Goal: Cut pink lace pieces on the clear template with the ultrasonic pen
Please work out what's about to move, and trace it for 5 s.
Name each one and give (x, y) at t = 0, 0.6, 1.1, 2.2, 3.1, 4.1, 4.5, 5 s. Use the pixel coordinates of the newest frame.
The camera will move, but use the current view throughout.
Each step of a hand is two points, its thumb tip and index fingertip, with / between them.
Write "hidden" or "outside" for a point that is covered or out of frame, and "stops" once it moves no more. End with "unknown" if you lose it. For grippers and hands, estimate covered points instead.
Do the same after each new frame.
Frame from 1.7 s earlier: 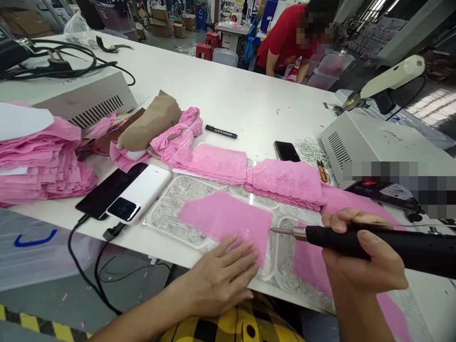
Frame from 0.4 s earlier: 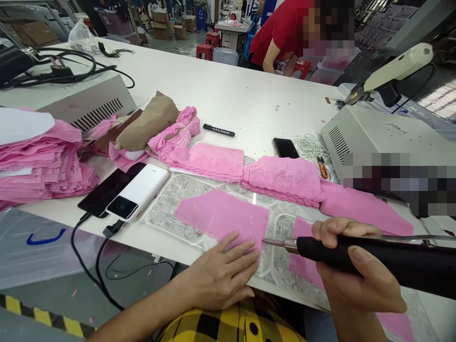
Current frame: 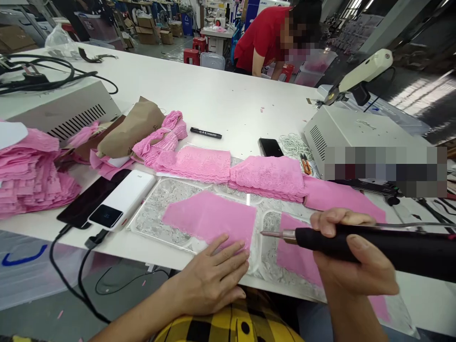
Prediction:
black ultrasonic cutting pen: (369, 247) (428, 240) (396, 233) outside outside outside outside outside
left hand: (245, 291)/(252, 266) (307, 269)/(311, 249) (317, 281)/(315, 252) (315, 279)/(313, 251) (305, 271)/(314, 249) (306, 271)/(315, 249) stops
right hand: (350, 238)/(347, 228) (401, 228)/(402, 217) (376, 222)/(380, 211) outside outside outside outside outside

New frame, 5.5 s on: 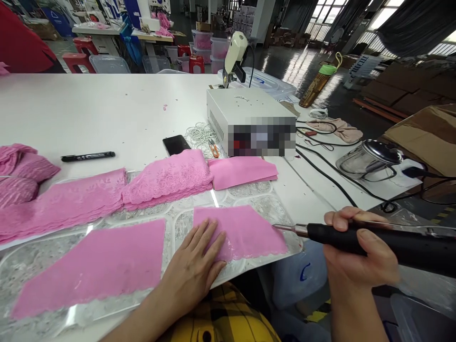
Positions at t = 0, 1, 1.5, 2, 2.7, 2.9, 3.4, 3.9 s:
black ultrasonic cutting pen: (376, 243) (358, 228) (339, 221) (305, 213) (288, 210) (275, 209) (266, 207) (244, 224)
left hand: (221, 258)/(226, 234) (222, 258)/(226, 234) (223, 261)/(225, 235) (227, 266)/(225, 237) (229, 266)/(224, 237) (230, 266)/(224, 236) (231, 267)/(224, 238) (220, 302)/(216, 284)
right hand: (360, 235)/(360, 224) (339, 222)/(340, 212) (321, 215)/(325, 208) (292, 208)/(295, 198) (275, 205)/(278, 197) (259, 205)/(263, 196) (250, 204)/(255, 197) (237, 220)/(237, 209)

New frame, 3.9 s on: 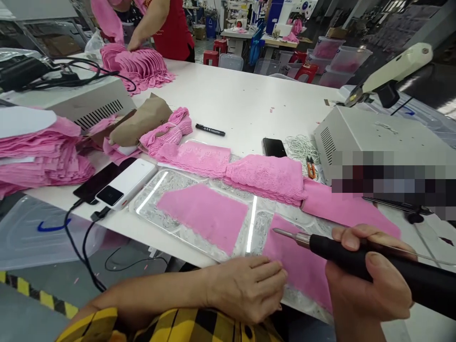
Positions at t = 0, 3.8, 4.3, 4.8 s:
layered pink lace panel: (308, 263) (223, 215) (218, 217) (219, 211)
left hand: (282, 309)/(278, 289) (177, 201)/(175, 201) (160, 208)/(166, 200) (162, 193)/(163, 196)
right hand: (368, 260)/(373, 247) (235, 249)/(235, 243) unknown

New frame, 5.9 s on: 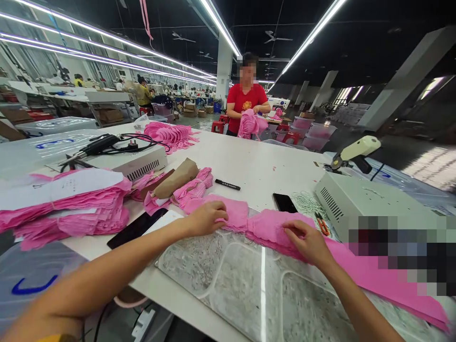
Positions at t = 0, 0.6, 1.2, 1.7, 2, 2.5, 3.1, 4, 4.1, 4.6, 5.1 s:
sheer pink lace piece: hidden (285, 227) (270, 237) (240, 272) (241, 265) stops
sheer pink lace piece: hidden hidden hidden hidden (285, 227) (286, 227) (281, 229) (340, 235) (353, 251) (371, 261) outside
left hand: (225, 223)/(227, 223) (268, 228)/(261, 225) (234, 228)/(234, 233) (228, 247)/(230, 248) (258, 240)/(259, 236) (260, 231)/(259, 235) (263, 226)/(264, 230) (317, 236)/(318, 240) (328, 259)/(328, 261) (358, 283)/(346, 269) (333, 329)/(336, 327)
right hand: (284, 228)/(280, 227) (282, 238)/(280, 233) (302, 266)/(287, 255) (284, 261)/(271, 251) (275, 239)/(272, 234) (279, 237)/(272, 236) (267, 230)/(266, 228) (360, 226)/(353, 222) (386, 244)/(376, 237) (422, 258)/(404, 248) (419, 325)/(407, 318)

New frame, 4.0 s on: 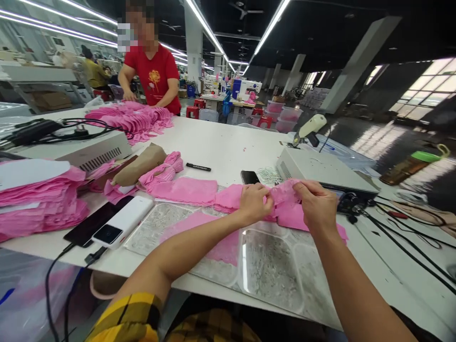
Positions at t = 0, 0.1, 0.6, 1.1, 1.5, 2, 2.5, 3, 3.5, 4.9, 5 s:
sheer pink lace piece: (284, 196) (291, 206) (301, 210) (309, 273) (326, 275) (305, 234) (288, 265) (291, 265) (287, 263) stops
plain pink fabric piece: hidden hidden hidden (315, 217) (315, 217) (315, 217) (315, 217) (315, 217) (315, 217) (315, 220) (309, 227)
left hand: (268, 200)/(270, 203) (275, 215)/(275, 217) (294, 228)/(289, 220) (274, 262)/(277, 261) (317, 313)/(307, 302) (267, 229)/(266, 233) (268, 274)/(278, 269) (270, 252)/(274, 253) (284, 219)/(282, 221) (284, 219)/(281, 224) (279, 231)/(275, 236)
right hand: (292, 184)/(289, 183) (307, 194)/(303, 192) (323, 198)/(316, 194) (326, 245)/(321, 243) (340, 247)/(335, 246) (340, 246)/(334, 249) (325, 274)/(323, 270) (341, 283)/(340, 289) (348, 268)/(345, 273) (313, 233)/(309, 231) (314, 248)/(310, 246)

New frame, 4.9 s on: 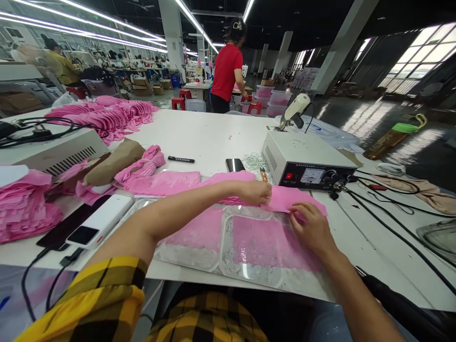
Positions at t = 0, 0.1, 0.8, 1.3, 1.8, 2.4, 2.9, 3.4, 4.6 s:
plain pink fabric piece: (292, 200) (285, 208) (267, 242) (267, 243) (270, 244) (270, 243) (267, 241) (240, 245) (240, 245)
plain pink fabric piece: hidden hidden hidden hidden hidden hidden (272, 239) (258, 235) (207, 230)
left hand: (264, 203)/(261, 208) (259, 215)/(255, 220) (242, 249)/(238, 252) (242, 251)/(238, 254) (244, 252)/(240, 254) (240, 258)/(237, 259) (240, 246)/(239, 250) (236, 251)/(234, 255) (185, 222)/(192, 215)
right hand: (292, 213)/(289, 212) (292, 227)/(288, 225) (292, 260)/(281, 256) (289, 267)/(279, 261) (252, 258)/(247, 259) (252, 259)/(248, 259) (257, 253)/(255, 247) (283, 228)/(280, 223) (224, 216)/(225, 220)

